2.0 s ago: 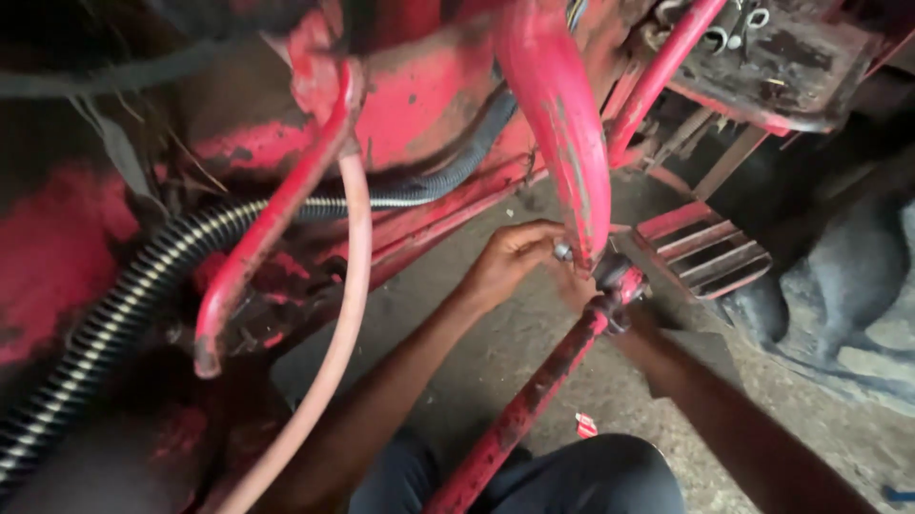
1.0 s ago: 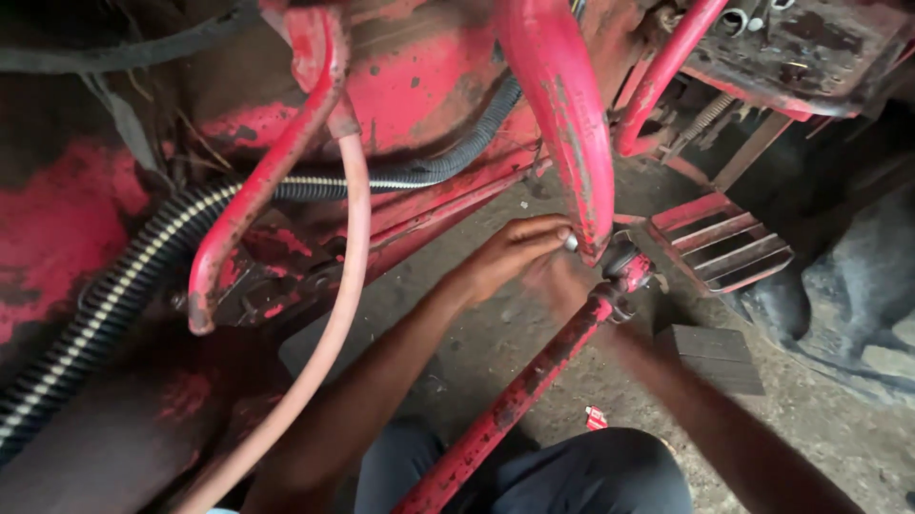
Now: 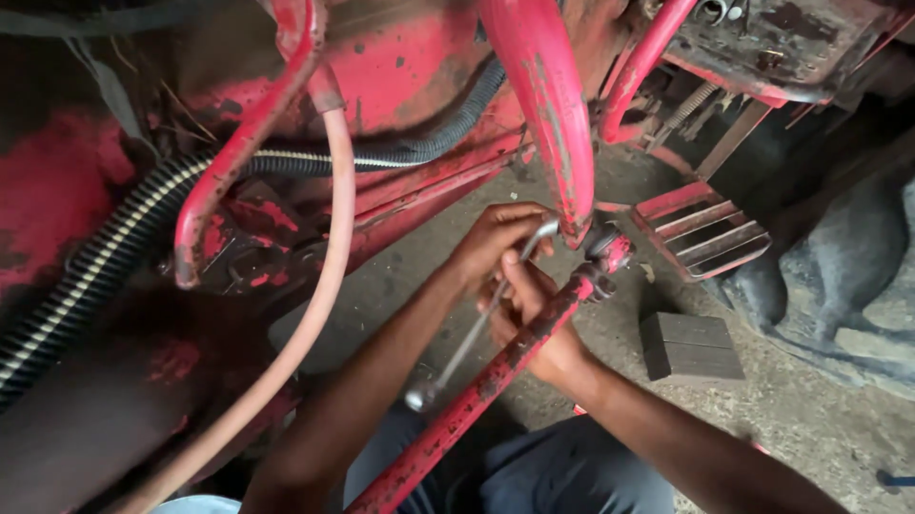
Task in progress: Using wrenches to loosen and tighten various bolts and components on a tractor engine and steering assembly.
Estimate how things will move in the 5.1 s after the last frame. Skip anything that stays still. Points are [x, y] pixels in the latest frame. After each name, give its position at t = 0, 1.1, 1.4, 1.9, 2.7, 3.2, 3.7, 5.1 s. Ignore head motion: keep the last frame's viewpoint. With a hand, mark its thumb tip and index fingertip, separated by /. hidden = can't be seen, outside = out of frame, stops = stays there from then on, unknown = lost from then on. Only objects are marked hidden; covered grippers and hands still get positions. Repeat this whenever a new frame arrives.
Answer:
silver double-ended ring wrench: [483, 316] [469, 297] [469, 297] [516, 291] [522, 304] [508, 324] [568, 206] [585, 205]
left hand: [538, 221]/[552, 229] [533, 219]/[551, 224] [533, 214]/[546, 237] [546, 222]/[561, 224] [560, 231]/[551, 226] [585, 219]/[587, 210] [570, 211]/[572, 192] [618, 227]/[589, 192]
right hand: [508, 259]/[491, 282] [495, 262]/[481, 274] [467, 294]/[455, 297] [496, 287]/[501, 296] [481, 310]/[496, 332] [514, 261]/[527, 288] [570, 195]/[565, 207] [593, 224]/[571, 206]

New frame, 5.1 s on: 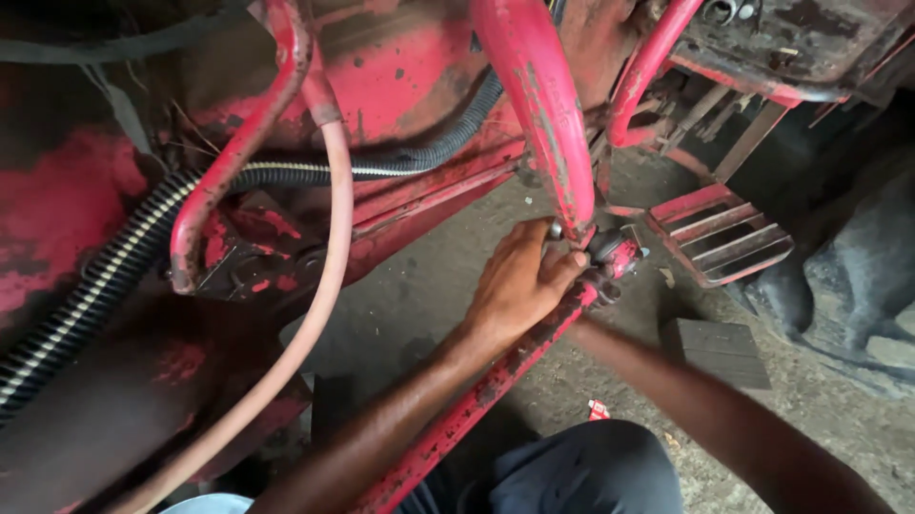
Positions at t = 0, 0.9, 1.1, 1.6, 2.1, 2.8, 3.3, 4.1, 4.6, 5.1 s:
silver double-ended ring wrench: [558, 233] [590, 236] [551, 232] [541, 233] [533, 234] hidden hidden hidden [525, 258] [463, 355]
left hand: [582, 258]/[556, 221] [583, 245]/[563, 210] [579, 238]/[562, 205] [577, 231]/[557, 210] [561, 233]/[542, 210] [572, 245]/[557, 229] [578, 238]/[572, 215] [561, 229]/[546, 224] [523, 266]/[521, 234] [544, 246]/[551, 236]
right hand: [571, 251]/[549, 232] [579, 224]/[561, 204] [581, 249]/[561, 219] [581, 235]/[557, 228] [508, 270]/[481, 270] [490, 264]/[459, 266] [492, 254]/[448, 266] [553, 203]/[538, 197] [496, 279]/[490, 291] [480, 288]/[482, 316]

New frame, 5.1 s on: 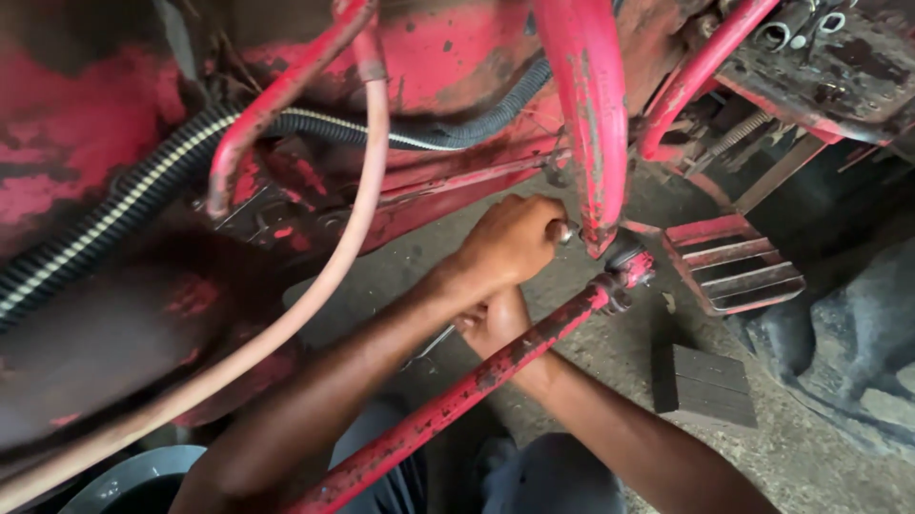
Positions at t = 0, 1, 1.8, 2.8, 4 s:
silver double-ended ring wrench: [455, 327] [496, 305] [576, 225] [585, 226] [543, 248]
left hand: [563, 232]/[571, 223] [594, 271]/[604, 242] [569, 230]/[578, 211] [571, 240]/[589, 220] [554, 252]/[546, 254]
right hand: [484, 263]/[482, 292] [501, 284]/[491, 275] [579, 236]/[578, 225] [653, 181]/[637, 187] [571, 225]/[557, 232]

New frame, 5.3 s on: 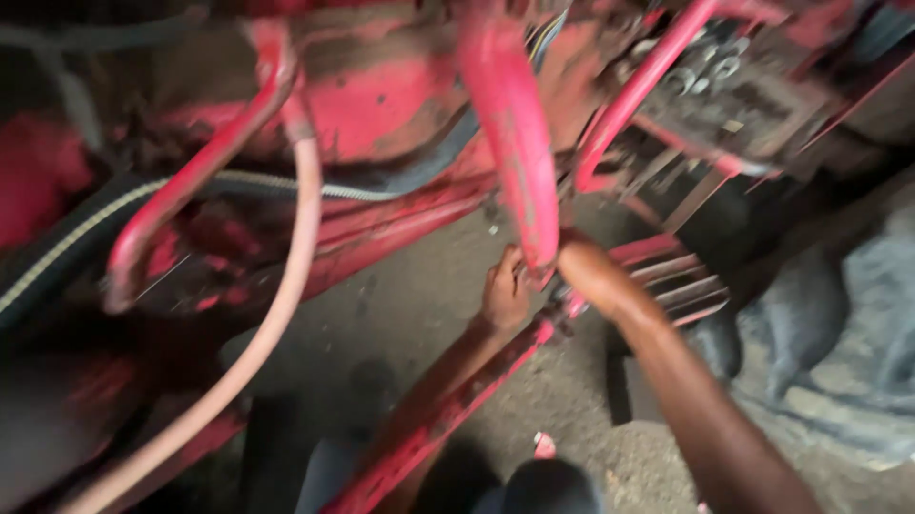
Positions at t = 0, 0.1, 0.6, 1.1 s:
silver double-ended ring wrench: hidden hidden [492, 293] [521, 266]
left hand: [528, 271]/[528, 259] [535, 271]/[535, 248] [497, 299]/[500, 285] [526, 263]/[527, 254]
right hand: [538, 252]/[529, 264] [538, 251]/[524, 258] [529, 268]/[506, 269] [545, 242]/[524, 252]

